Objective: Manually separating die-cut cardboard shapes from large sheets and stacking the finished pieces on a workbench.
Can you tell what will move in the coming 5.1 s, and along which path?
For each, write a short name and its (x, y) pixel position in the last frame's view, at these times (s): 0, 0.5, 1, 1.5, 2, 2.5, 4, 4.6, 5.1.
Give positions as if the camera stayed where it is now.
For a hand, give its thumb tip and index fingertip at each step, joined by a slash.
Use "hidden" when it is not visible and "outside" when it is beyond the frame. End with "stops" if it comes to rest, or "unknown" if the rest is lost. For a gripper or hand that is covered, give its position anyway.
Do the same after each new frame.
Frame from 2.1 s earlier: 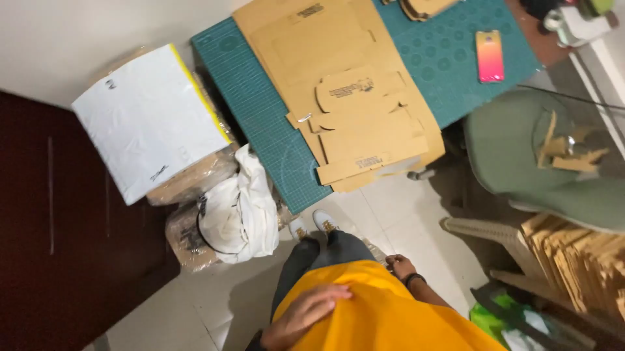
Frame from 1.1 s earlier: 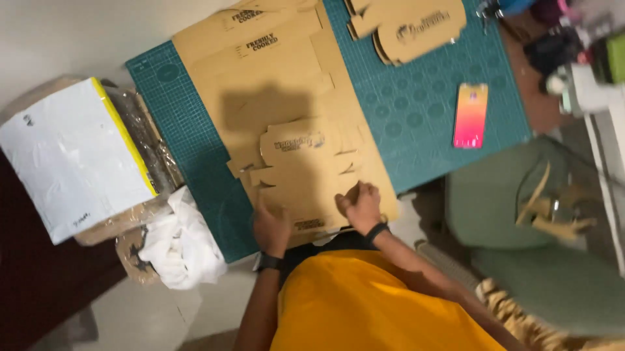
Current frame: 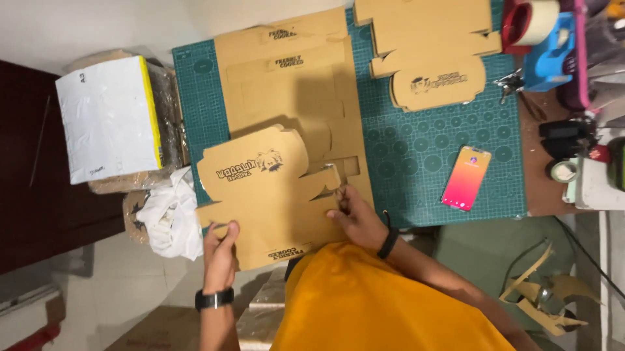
die-cut cardboard box blank: (269, 198) (287, 217) (431, 139) (430, 41) stops
die-cut cardboard box blank: (291, 95) (291, 95) (291, 95) (291, 95) (291, 95) (291, 95) (231, 126) (223, 133) (216, 141)
cardboard offcut frame: (353, 146) (353, 146) (353, 146) (353, 146) (353, 146) (345, 147) (329, 163) (343, 139) (343, 137)
left hand: (231, 223)/(219, 220) (293, 220)/(299, 237) (373, 119)/(376, 80) (263, 204)/(259, 191) (269, 212)/(237, 196) (250, 208)/(234, 202) (212, 164)/(210, 162) (221, 176)/(214, 172) (208, 180)/(195, 184)
right hand: (331, 210)/(339, 201) (385, 227)/(380, 177) (443, 182)/(452, 153) (435, 78)/(422, 82) (383, 170)/(385, 168) (356, 194)/(365, 179) (343, 218)/(345, 203) (368, 201)/(373, 188) (373, 193)/(374, 183)

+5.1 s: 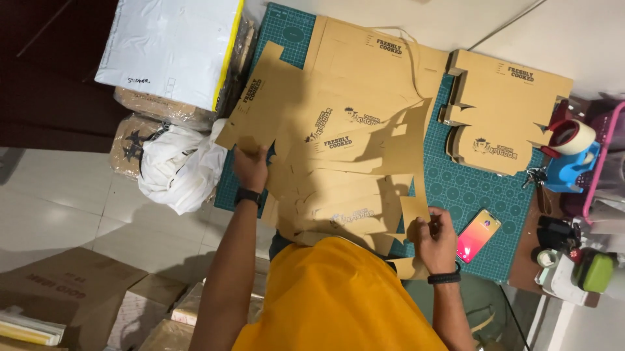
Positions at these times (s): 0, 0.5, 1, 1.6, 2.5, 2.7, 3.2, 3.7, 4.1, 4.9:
cardboard offcut frame: (410, 161) (354, 247) (398, 292) (271, 190) (352, 284) (390, 304) outside outside stops
left hand: (266, 144)/(246, 140) (345, 221)/(360, 188) (357, 348)/(401, 278) (281, 186)/(273, 170) (352, 302)/(369, 287) (401, 350)/(441, 298) outside/(478, 348) outside (421, 344)/(416, 336) outside
right hand: (423, 221)/(428, 212) (393, 310)/(389, 310) (419, 302)/(411, 280) (340, 301)/(400, 256) (387, 303)/(388, 283) (423, 319)/(434, 312) outside outside (467, 314)/(477, 313) (494, 239)/(505, 229)

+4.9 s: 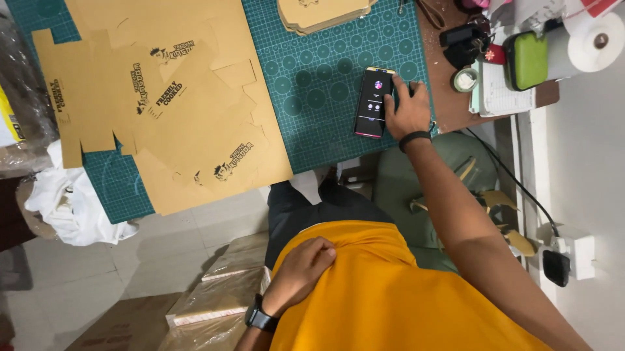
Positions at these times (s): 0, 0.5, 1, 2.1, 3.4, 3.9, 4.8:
die-cut cardboard box blank: (100, 95) (100, 95) (100, 95) (107, 94) (170, 143) (166, 120) outside
die-cut cardboard box blank: (202, 132) (202, 132) (202, 132) (262, 128) hidden hidden hidden
left hand: (334, 250)/(331, 262) (336, 255)/(317, 270) (323, 265)/(303, 282) (94, 135)/(77, 135) (134, 163)/(135, 149) (75, 134)/(88, 112) (177, 194)/(143, 193)
right hand: (387, 95)/(396, 76) (394, 95)/(400, 74) (391, 98)/(398, 74) (286, 161)/(313, 146) (235, 133)/(247, 115) (252, 144)/(260, 151) (365, 1)/(390, 10)

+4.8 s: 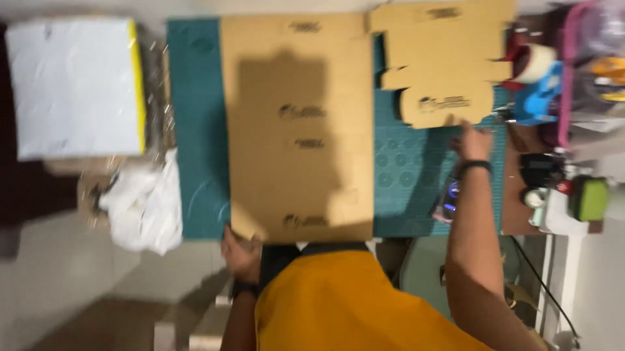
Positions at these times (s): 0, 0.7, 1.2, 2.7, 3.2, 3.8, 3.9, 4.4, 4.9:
large printed cardboard sheets with foil backing: (301, 129) (294, 131) (293, 132) (291, 133) (278, 134) (297, 127) (299, 130) (293, 126) (286, 119)
left hand: (258, 233)/(226, 225) (251, 233)/(237, 226) (251, 238)/(238, 227) (242, 225)/(239, 214) (195, 182)/(219, 184) (232, 92)/(238, 106) (241, 90)/(238, 103) (251, 100)/(252, 111) (228, 137)/(226, 133)
right hand: (463, 115)/(478, 124) (355, 222)/(370, 200) (354, 218)/(372, 199) (379, 212)/(380, 206) (363, 169)/(358, 161) (374, 90)/(375, 102) (364, 82)/(371, 90) (357, 86)/(358, 96) (382, 146)/(384, 162)

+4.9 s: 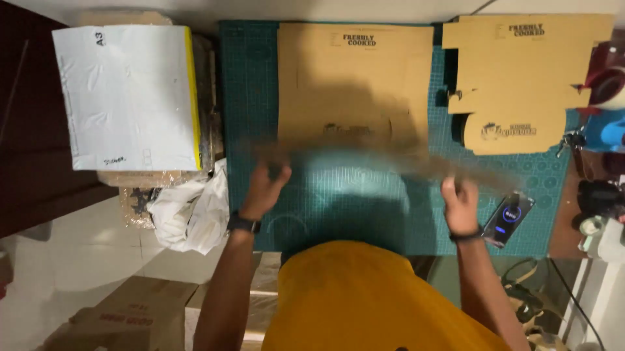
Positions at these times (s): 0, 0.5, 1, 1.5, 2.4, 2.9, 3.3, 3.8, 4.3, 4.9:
left hand: (290, 167)/(283, 157) (297, 212)/(292, 198) (308, 204)/(296, 202) (300, 203)/(287, 205) (306, 201)/(294, 202) (305, 199)/(284, 194) (294, 227)/(278, 207) (329, 251)/(311, 248) (331, 260)/(326, 262) (332, 265)/(328, 269)
right hand: (446, 179)/(446, 196) (403, 240)/(405, 222) (351, 212)/(352, 207) (312, 208)/(316, 210) (309, 179)/(316, 203) (306, 181)/(312, 205) (340, 210)/(340, 222) (341, 248)/(343, 222) (344, 262)/(335, 217) (346, 256)/(333, 214)

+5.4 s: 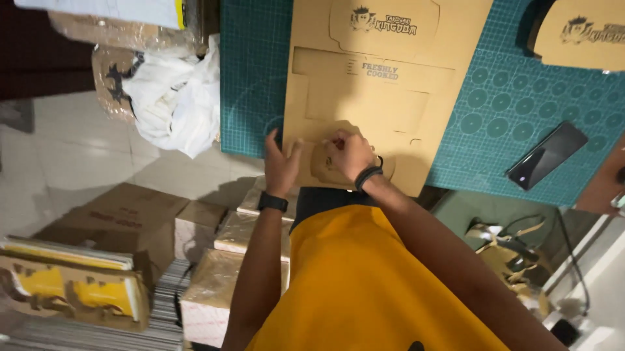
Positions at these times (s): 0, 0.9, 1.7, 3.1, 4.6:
left hand: (301, 139)/(274, 130) (294, 128)/(287, 126) (291, 133)/(282, 132) (298, 129)/(284, 130) (390, 174)/(419, 112)
right hand: (328, 146)/(331, 143) (302, 137)/(309, 146) (301, 130)/(309, 142) (313, 129)/(319, 140) (422, 180)/(417, 187)

